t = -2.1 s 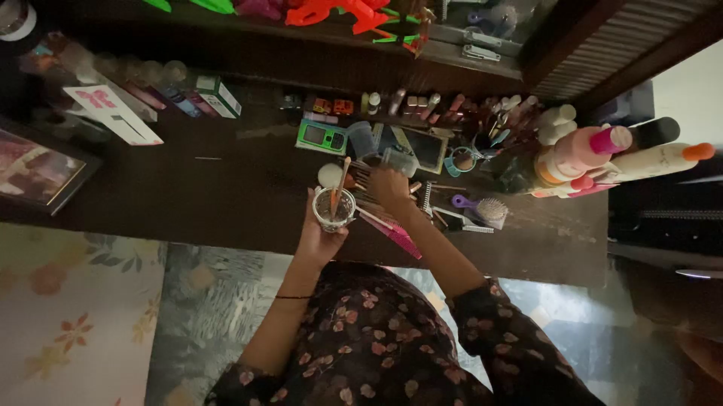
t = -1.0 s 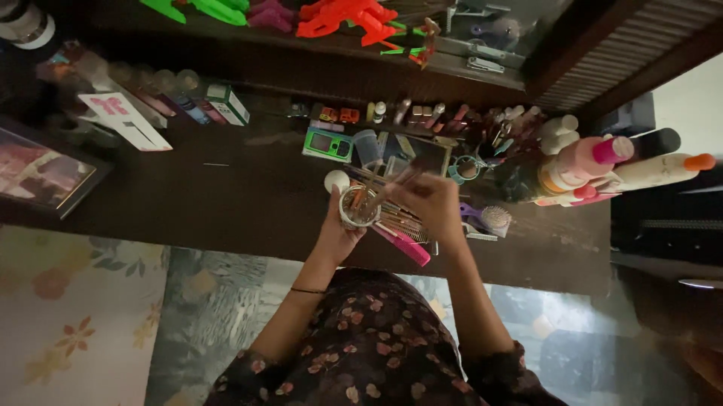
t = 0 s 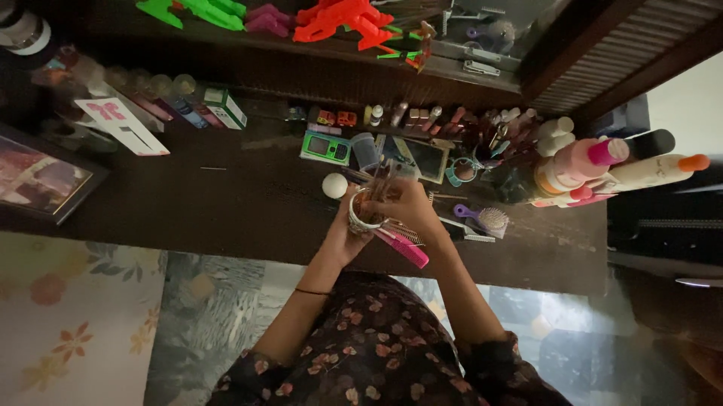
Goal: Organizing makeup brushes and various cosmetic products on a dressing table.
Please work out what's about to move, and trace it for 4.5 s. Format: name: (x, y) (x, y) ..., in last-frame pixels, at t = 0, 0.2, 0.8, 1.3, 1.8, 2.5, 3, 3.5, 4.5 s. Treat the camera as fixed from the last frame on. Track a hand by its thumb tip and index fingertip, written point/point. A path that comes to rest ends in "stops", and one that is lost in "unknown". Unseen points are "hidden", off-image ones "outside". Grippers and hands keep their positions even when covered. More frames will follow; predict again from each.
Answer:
white woven holder cup: (366, 212) (360, 211) (329, 212) (346, 205) (350, 208) (325, 205) (340, 201) (355, 202) (351, 204)
orange-handled makeup brush: (372, 189) (366, 190) (327, 192) (343, 185) (350, 187) (321, 182) hidden hidden hidden
rose-gold makeup brush: (382, 185) (376, 187) (336, 194) (351, 187) (355, 189) (328, 185) hidden hidden hidden
slim rose-gold makeup brush: hidden hidden (374, 192) (375, 180) (364, 185) (335, 179) hidden hidden hidden
long pale makeup brush: hidden hidden hidden hidden hidden (371, 186) (397, 155) (394, 158) (408, 162)
left hand: (346, 191)/(370, 193) (342, 190)/(365, 196) (307, 198)/(327, 196) (323, 192)/(346, 186) (333, 194)/(352, 190) (307, 195)/(323, 187) (319, 190)/(336, 182) (333, 191)/(352, 185) (329, 192)/(348, 188)
right hand: (366, 207)/(371, 194) (372, 203)/(372, 182) (381, 192)/(384, 185) (377, 185)/(381, 176) (370, 187)/(377, 178) (375, 188)/(374, 181) (397, 161)/(398, 144) (388, 171)/(390, 165) (415, 162)/(422, 156)

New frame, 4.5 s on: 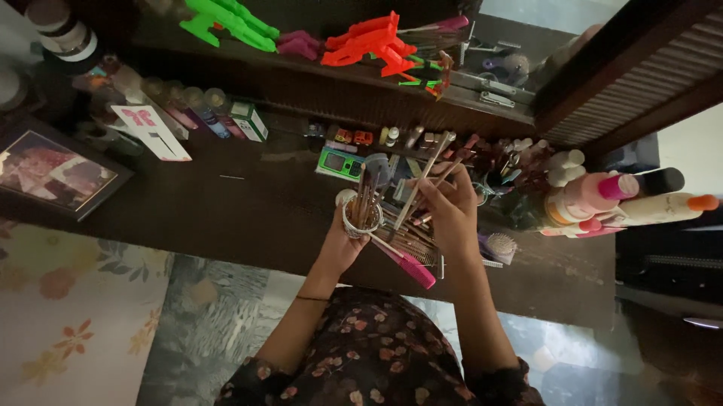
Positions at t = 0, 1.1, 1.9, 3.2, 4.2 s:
white woven holder cup: (361, 218) (370, 219) (353, 214) (358, 215) (328, 218)
blue cosmetic pencil: hidden hidden hidden (392, 177) (344, 189)
long pale makeup brush: (421, 180) (379, 187) (369, 187) (371, 174) (338, 183)
left hand: (341, 205)/(360, 202) (351, 202)/(370, 200) (339, 204)/(355, 198) (337, 206)/(358, 198) (309, 209)/(325, 201)
right hand: (428, 180)/(435, 175) (384, 189)/(399, 154) (433, 170)/(453, 145) (376, 204)/(387, 193) (380, 221)/(383, 212)

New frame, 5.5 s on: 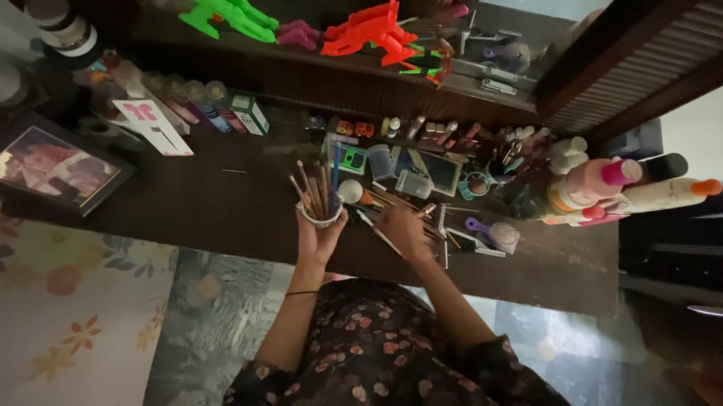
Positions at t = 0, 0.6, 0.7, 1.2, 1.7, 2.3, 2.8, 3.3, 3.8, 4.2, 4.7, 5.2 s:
white woven holder cup: (321, 210) (333, 211) (332, 211) (355, 213) (329, 202) (322, 215) (349, 229) (385, 287) (410, 345) (372, 354) (349, 347) (355, 324)
blue cosmetic pencil: (336, 175) (350, 175) (349, 175) (375, 176) (342, 169) (345, 185) (378, 203) (418, 262) (447, 311) (401, 320) (370, 315) (375, 293)
white cosmetic pencil: (380, 232) (370, 223) (370, 223) (371, 193) (320, 166) (314, 185) (349, 198) (390, 259) (414, 325) (367, 338) (347, 328) (354, 305)
green cosmetic pencil: hidden hidden hidden hidden hidden hidden (406, 223) (526, 291) (452, 362) (402, 331) (372, 328) (379, 302)
long pale makeup brush: (329, 171) (343, 173) (343, 173) hidden hidden hidden hidden hidden hidden hidden hidden hidden
left hand: (301, 199)/(317, 188) (312, 203)/(327, 192) (311, 204)/(325, 192) (332, 204)/(350, 190) (310, 194)/(324, 182) (304, 207)/(317, 193) (331, 215)/(349, 206) (367, 271)/(384, 261) (390, 329)/(414, 317) (358, 341)/(372, 335) (340, 336)/(349, 330) (343, 315)/(355, 307)
right hand: (376, 225)/(383, 220) (373, 227)/(378, 222) (370, 223)/(380, 221) (383, 185)/(384, 176) (361, 262)/(370, 252) (396, 224)/(399, 215) (429, 237)/(432, 235) (489, 304)/(488, 294) (433, 383)/(451, 374) (411, 393)/(438, 365) (385, 324)/(391, 331) (376, 307)/(377, 313)

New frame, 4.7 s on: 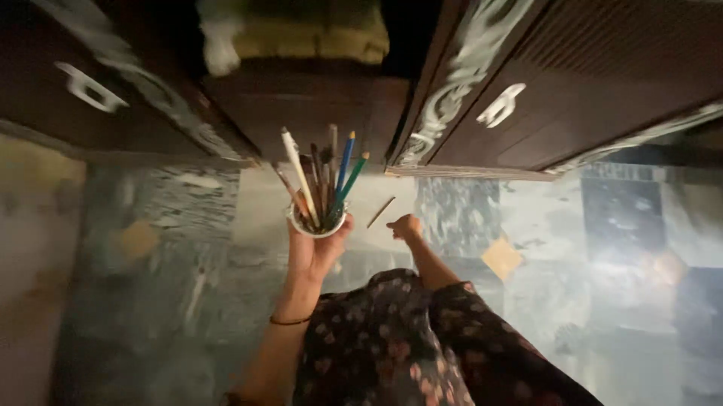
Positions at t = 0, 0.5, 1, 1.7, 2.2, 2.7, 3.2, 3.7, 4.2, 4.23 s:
white woven holder cup: (317, 217) (327, 189) (395, 80) (420, 39) outside (358, 7) outside outside outside outside
blue cosmetic pencil: (345, 166) (351, 139) outside outside outside outside outside outside outside outside
white cosmetic pencil: (299, 173) (310, 150) outside outside outside outside outside outside outside outside
green cosmetic pencil: (349, 185) (359, 153) (462, 9) outside outside outside outside outside outside outside
thin brown makeup brush: (381, 212) (376, 203) (507, 66) hidden hidden hidden hidden hidden hidden hidden
left hand: (301, 202)/(313, 191) (306, 178)/(323, 163) (353, 48)/(386, 22) outside outside outside outside outside outside outside
right hand: (386, 224)/(394, 231) (373, 205)/(375, 212) (485, 105)/(480, 113) outside outside outside outside outside outside outside

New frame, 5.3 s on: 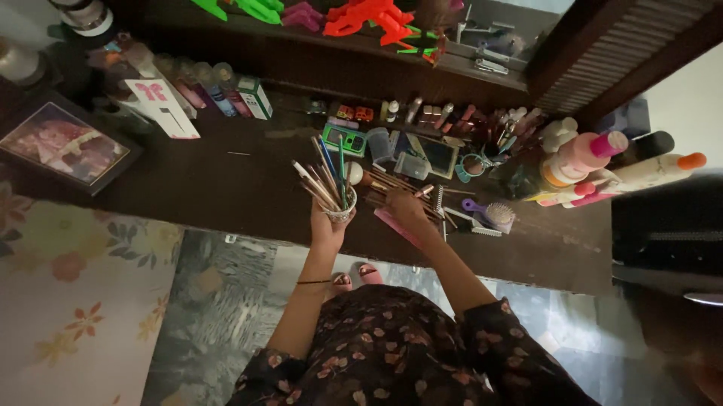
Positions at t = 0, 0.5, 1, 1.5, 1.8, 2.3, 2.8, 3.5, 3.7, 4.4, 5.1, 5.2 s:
white woven holder cup: (339, 204) (355, 203) (365, 210) (343, 209) (341, 215) (358, 215) (372, 215) (331, 221) (344, 219) (353, 212) (332, 216) (333, 216)
blue cosmetic pencil: (330, 164) (349, 162) (369, 160) (334, 164) (333, 171) (356, 170) (374, 162) (321, 177) (338, 178) (353, 168) (323, 171) (322, 171)
white cosmetic pencil: (313, 184) (336, 182) (351, 186) (318, 186) (319, 194) (340, 193) (354, 182) (305, 200) (322, 198) (334, 187) (308, 194) (308, 194)
green cosmetic pencil: (341, 168) (362, 166) (382, 157) (345, 172) (344, 180) (365, 179) (387, 162) (333, 187) (348, 185) (360, 176) (334, 181) (334, 181)
thin copper makeup brush: (382, 200) (390, 185) (369, 190) hidden hidden hidden hidden hidden hidden hidden hidden hidden
small bronze makeup brush: hidden hidden hidden hidden (395, 198) (421, 186) (380, 194) hidden hidden hidden hidden hidden
slender brown makeup brush: hidden hidden hidden hidden hidden hidden hidden (420, 194) (427, 184) (357, 188) hidden hidden
left hand: (317, 191)/(333, 184) (340, 187)/(354, 182) (346, 191)/(363, 183) (325, 193)/(336, 186) (320, 201)/(336, 194) (338, 199)/(354, 195) (356, 195)/(370, 188) (313, 209)/(325, 202) (322, 205)/(337, 195) (336, 198)/(351, 189) (316, 202)/(330, 196) (315, 205)/(329, 199)
right hand: (386, 207)/(388, 202) (396, 188)/(397, 183) (367, 198)/(373, 187) (414, 198)/(408, 195) (400, 201)/(397, 196) (420, 180)/(423, 179) (375, 208)/(379, 198) (419, 200)/(420, 200) (417, 192)/(417, 189) (382, 204)/(387, 197) (403, 200)/(405, 197) (400, 203)/(404, 200)

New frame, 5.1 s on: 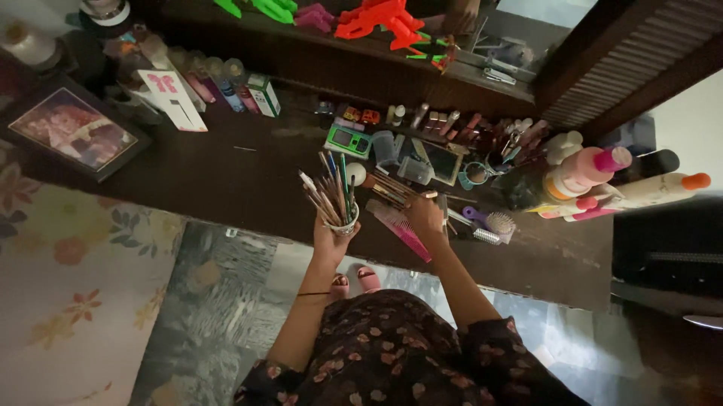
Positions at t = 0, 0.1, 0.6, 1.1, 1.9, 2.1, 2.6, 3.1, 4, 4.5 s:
white woven holder cup: (340, 218) (340, 218) (344, 219) (343, 219) (348, 221) (350, 217) (359, 217) (358, 215) (334, 229) (340, 232)
white cosmetic pencil: (317, 194) (317, 194) (322, 197) (321, 196) (328, 196) (332, 194) (343, 182) (341, 183) (313, 209) (320, 210)
green cosmetic pencil: (343, 183) (344, 183) (349, 188) (348, 187) (355, 190) (358, 183) (373, 169) (371, 169) (340, 198) (344, 199)
slender gold makeup brush: hidden hidden hidden (400, 201) (414, 193) (420, 170) (364, 187) (363, 186) hidden hidden
thin wooden stick: (461, 198) (461, 198) (461, 198) (461, 198) (461, 198) (461, 198) (461, 198) (461, 198) (458, 198) (426, 191)
left hand: (325, 203)/(339, 197) (323, 205)/(338, 200) (324, 204)/(342, 198) (323, 204)/(340, 198) (328, 206)/(342, 198) (331, 203)/(347, 197) (342, 198)/(360, 193) (347, 197)/(357, 187) (319, 214)/(333, 208) (318, 218)/(331, 207)
right hand: (410, 205)/(412, 202) (407, 208)/(411, 205) (397, 199)/(400, 199) (400, 204)/(399, 197) (398, 195)/(399, 189) (402, 184)/(399, 176) (355, 216)/(356, 205) (360, 218)/(360, 208) (430, 195)/(425, 189) (411, 196)/(415, 189)

